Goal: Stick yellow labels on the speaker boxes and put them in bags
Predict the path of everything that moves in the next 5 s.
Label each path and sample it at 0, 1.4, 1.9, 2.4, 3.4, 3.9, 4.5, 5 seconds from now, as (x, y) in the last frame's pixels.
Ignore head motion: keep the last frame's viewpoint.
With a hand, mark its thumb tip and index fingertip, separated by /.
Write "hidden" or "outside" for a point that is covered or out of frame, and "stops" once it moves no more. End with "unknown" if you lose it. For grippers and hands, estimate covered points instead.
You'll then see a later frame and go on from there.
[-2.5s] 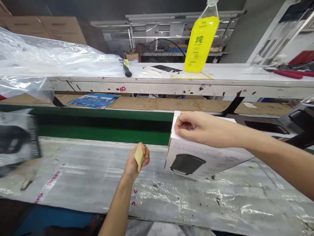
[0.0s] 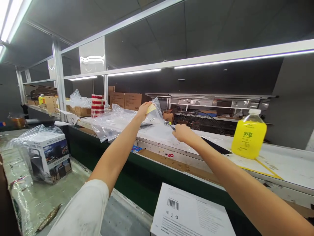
yellow label sheet: (151, 108) (133, 133) hidden hidden outside outside outside outside
clear plastic bag: (158, 115) (182, 92) (201, 221) hidden hidden hidden hidden hidden
left hand: (155, 101)/(155, 106) (142, 132)/(140, 125) (130, 146)/(134, 144) unknown

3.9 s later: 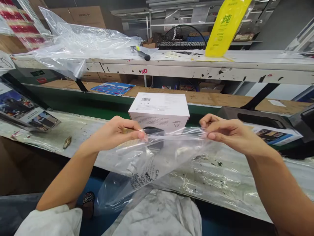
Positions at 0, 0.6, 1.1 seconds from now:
yellow label sheet: (127, 132) (130, 150) (123, 155)
clear plastic bag: (150, 164) (159, 161) (155, 170)
left hand: (145, 136)/(144, 140) (145, 145)/(140, 151) (136, 144)/(135, 147)
right hand: (206, 136)/(205, 138) (208, 124)/(203, 129) (229, 126)/(223, 140)

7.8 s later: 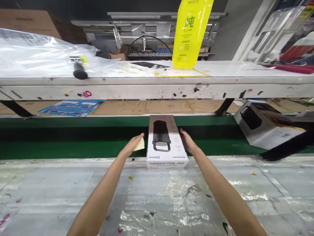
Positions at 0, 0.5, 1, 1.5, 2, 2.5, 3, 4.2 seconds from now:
yellow label sheet: (140, 145) (120, 184) (82, 203) hidden (155, 167) (145, 156) (137, 165) (135, 157)
white speaker box: (165, 141) (167, 157) (191, 173) (173, 218) stops
left hand: (145, 133)/(147, 140) (130, 164)/(137, 152) (66, 143)/(61, 182) unknown
right hand: (178, 130)/(175, 131) (177, 169)/(197, 148) outside/(249, 178) (186, 176)/(188, 157) (191, 161)/(198, 154) (178, 147)/(181, 139) unknown

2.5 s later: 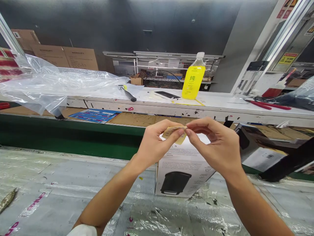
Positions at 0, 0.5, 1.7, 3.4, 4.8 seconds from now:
yellow label sheet: (175, 134) (172, 136) (169, 136) (124, 218) hidden
white speaker box: (182, 169) (182, 169) (182, 169) (193, 161) (94, 162)
left hand: (185, 131)/(185, 131) (180, 130)/(181, 131) (176, 128)/(175, 133) (128, 204)/(127, 215) unknown
right hand: (186, 132)/(187, 128) (186, 130)/(184, 129) (180, 139)/(179, 140) (202, 172)/(193, 161) (157, 152)/(158, 141)

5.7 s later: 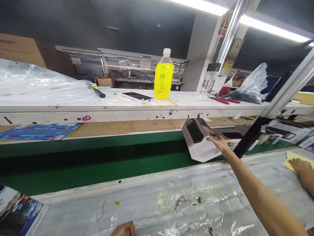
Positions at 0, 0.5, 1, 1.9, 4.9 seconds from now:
yellow label sheet: hidden (135, 173) (112, 205) hidden outside
white speaker box: (200, 140) (169, 169) (174, 172) (167, 183) (182, 180)
right hand: (209, 139)/(213, 136) (191, 193)/(194, 170) (170, 204)/(168, 191) (178, 183)/(173, 179) unknown

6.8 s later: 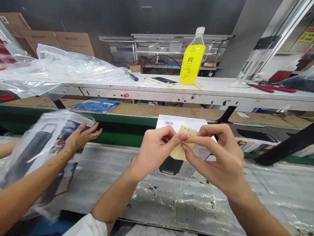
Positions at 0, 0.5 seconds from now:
yellow label sheet: (183, 143) (180, 135)
left hand: (187, 135)/(177, 146) (179, 133)/(176, 145)

